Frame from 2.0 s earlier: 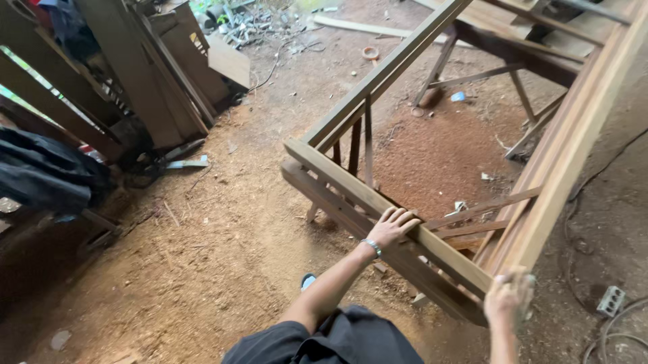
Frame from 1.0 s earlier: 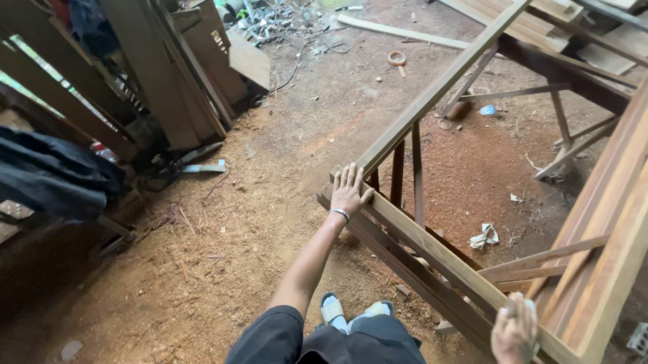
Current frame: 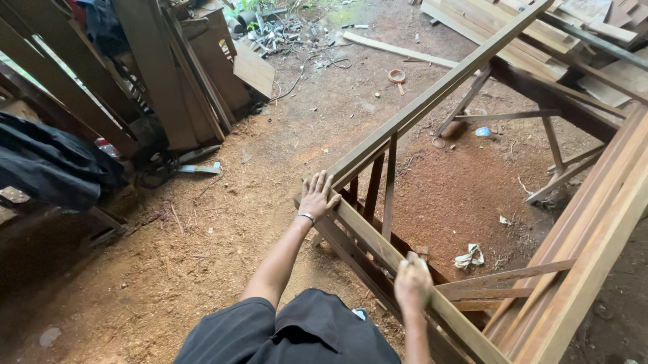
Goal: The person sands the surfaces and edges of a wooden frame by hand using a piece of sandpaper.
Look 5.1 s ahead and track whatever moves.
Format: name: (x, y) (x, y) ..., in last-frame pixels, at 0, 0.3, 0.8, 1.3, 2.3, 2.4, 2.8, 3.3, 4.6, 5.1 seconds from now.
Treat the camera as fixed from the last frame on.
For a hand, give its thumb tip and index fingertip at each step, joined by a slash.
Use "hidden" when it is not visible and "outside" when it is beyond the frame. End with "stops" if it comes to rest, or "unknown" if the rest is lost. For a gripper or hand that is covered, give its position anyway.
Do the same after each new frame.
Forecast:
folded piece of pale green sandpaper: (422, 266) (428, 273) (420, 258) (385, 220) (368, 209) (366, 211) (373, 217) (385, 226) (329, 178) (327, 165)
left hand: (341, 195)/(331, 173) (338, 194)/(328, 174) (335, 185)/(327, 163) (323, 176)/(309, 175) (315, 201)/(315, 179) (314, 201)/(313, 178) (318, 206)/(314, 180) (317, 205)/(316, 182) (303, 194)/(315, 183) (302, 201)/(308, 191)
right hand: (406, 264)/(409, 259) (404, 279)/(418, 260) (400, 262)/(412, 247) (364, 222)/(379, 211) (354, 211)/(360, 206) (347, 215)/(358, 203) (355, 214)/(366, 208) (364, 217)/(377, 212) (314, 174)/(331, 167) (306, 166)/(321, 158)

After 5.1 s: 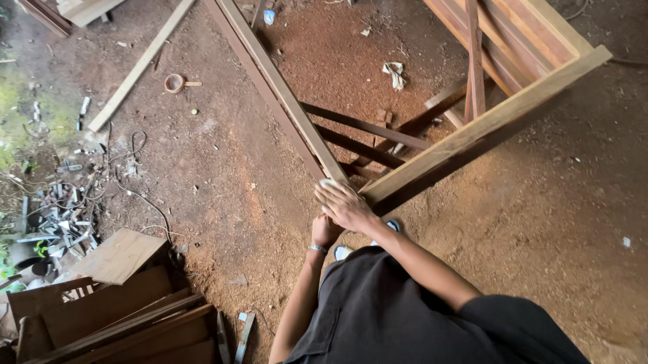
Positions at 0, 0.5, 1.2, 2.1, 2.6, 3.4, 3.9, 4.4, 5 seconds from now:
folded piece of pale green sandpaper: (328, 185) (335, 186) (371, 190) (364, 209) (367, 206) (360, 192) (376, 215) (360, 211) (341, 208)
left hand: (352, 224)/(342, 215) (354, 230)/(343, 213) (334, 224)/(335, 212) (337, 173)/(339, 164) (332, 174)/(338, 167) (319, 185)/(334, 173) (321, 182)/(335, 171) (333, 237)/(354, 222) (337, 212)/(347, 201)
right hand: (322, 208)/(317, 190) (329, 210)/(323, 191) (362, 200)/(365, 183) (343, 216)/(354, 200) (343, 213)/(356, 198) (349, 195)/(367, 188) (356, 211)/(381, 212) (346, 220)/(365, 214) (335, 218)/(353, 206)

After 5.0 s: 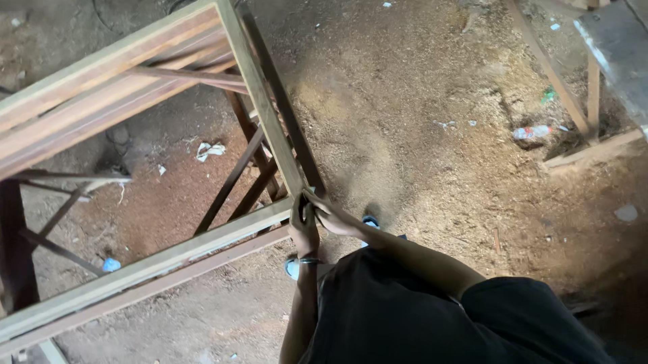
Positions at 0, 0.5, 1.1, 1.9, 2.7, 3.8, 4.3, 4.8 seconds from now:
folded piece of pale green sandpaper: (307, 201) (306, 212) (293, 205) (283, 203) (190, 241) (194, 235) (229, 217) (218, 215)
left hand: (309, 204)/(300, 193) (298, 208)/(284, 199) (317, 220)/(291, 197) (295, 217)/(289, 200) (199, 248)/(194, 231) (207, 247)/(196, 231) (246, 231)/(235, 217) (240, 227)/(226, 214)
right hand: (318, 211)/(308, 192) (315, 211)/(318, 206) (327, 180)/(323, 178) (299, 197)/(294, 178) (282, 198)/(303, 205) (286, 192)/(304, 200) (278, 197)/(286, 195) (277, 192)/(290, 191)

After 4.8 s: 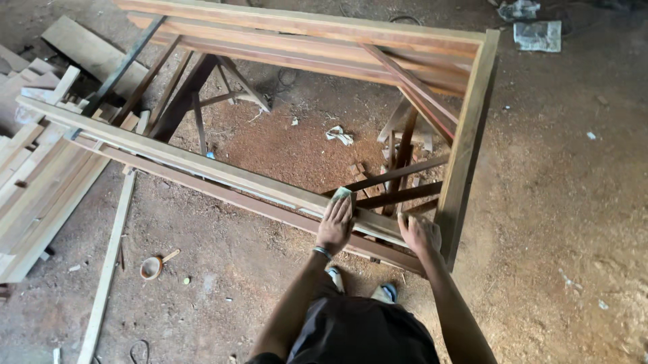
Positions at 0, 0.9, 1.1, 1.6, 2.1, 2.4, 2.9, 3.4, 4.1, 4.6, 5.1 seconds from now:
folded piece of pale green sandpaper: (344, 196) (334, 206) (356, 223) (333, 206) (320, 203) (349, 205) (333, 201) (309, 193) (289, 183) (281, 178) (259, 175)
left hand: (353, 218)/(349, 200) (346, 225)/(347, 203) (354, 247)/(363, 231) (340, 215)/(343, 203) (330, 214)/(331, 199) (355, 230)/(358, 212) (336, 221)/(339, 205) (320, 201)/(321, 194) (295, 203)/(297, 185) (290, 193)/(290, 176) (271, 178)/(270, 169)
right hand: (401, 215)/(408, 221) (406, 228)/(409, 239) (405, 228)/(412, 240) (392, 227)/(398, 231) (390, 223)/(395, 224) (394, 222)/(398, 233) (395, 221)/(403, 235) (355, 199)/(360, 203) (359, 196)/(372, 215) (361, 197)/(373, 214) (365, 195)/(384, 206)

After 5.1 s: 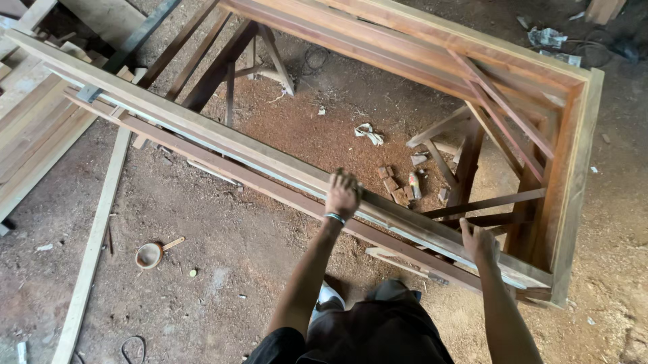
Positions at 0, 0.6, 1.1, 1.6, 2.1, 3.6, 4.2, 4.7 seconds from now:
folded piece of pale green sandpaper: (345, 179) (342, 173) (336, 169) (328, 164) (327, 169) (277, 144) (270, 146) (253, 142)
left hand: (363, 185)/(355, 174) (359, 175)/(353, 170) (352, 177)/(345, 172) (336, 183)/(334, 166) (323, 194)/(326, 176) (293, 151)/(287, 144) (282, 161)/(277, 145) (262, 163)/(263, 145)
right hand: (460, 216)/(471, 228) (459, 217)/(459, 222) (458, 218)/(460, 223) (458, 220)/(460, 224) (401, 196)/(400, 198) (388, 193)/(392, 204) (376, 198)/(383, 206) (300, 173)/(310, 163)

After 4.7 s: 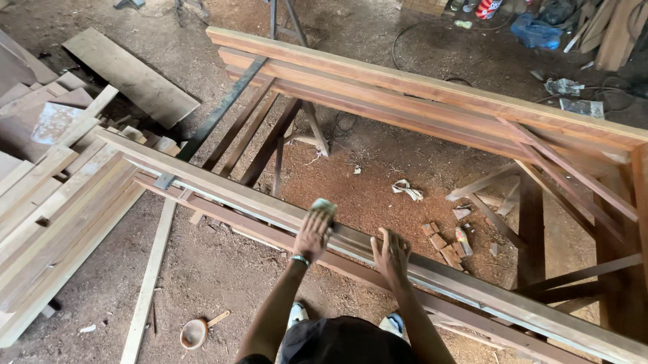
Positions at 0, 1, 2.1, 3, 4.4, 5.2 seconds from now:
folded piece of pale green sandpaper: (323, 208) (315, 204) (319, 201) (298, 197) (294, 198) (313, 204)
left hand: (332, 229)/(332, 210) (323, 225)/(322, 208) (325, 223)/(323, 205) (313, 210)/(308, 199) (303, 213)/(299, 199) (323, 223)/(321, 207)
right hand: (372, 238)/(381, 228) (381, 237)/(388, 239) (383, 237)/(390, 238) (382, 237)/(389, 238) (382, 241)/(389, 242) (386, 240)/(393, 243)

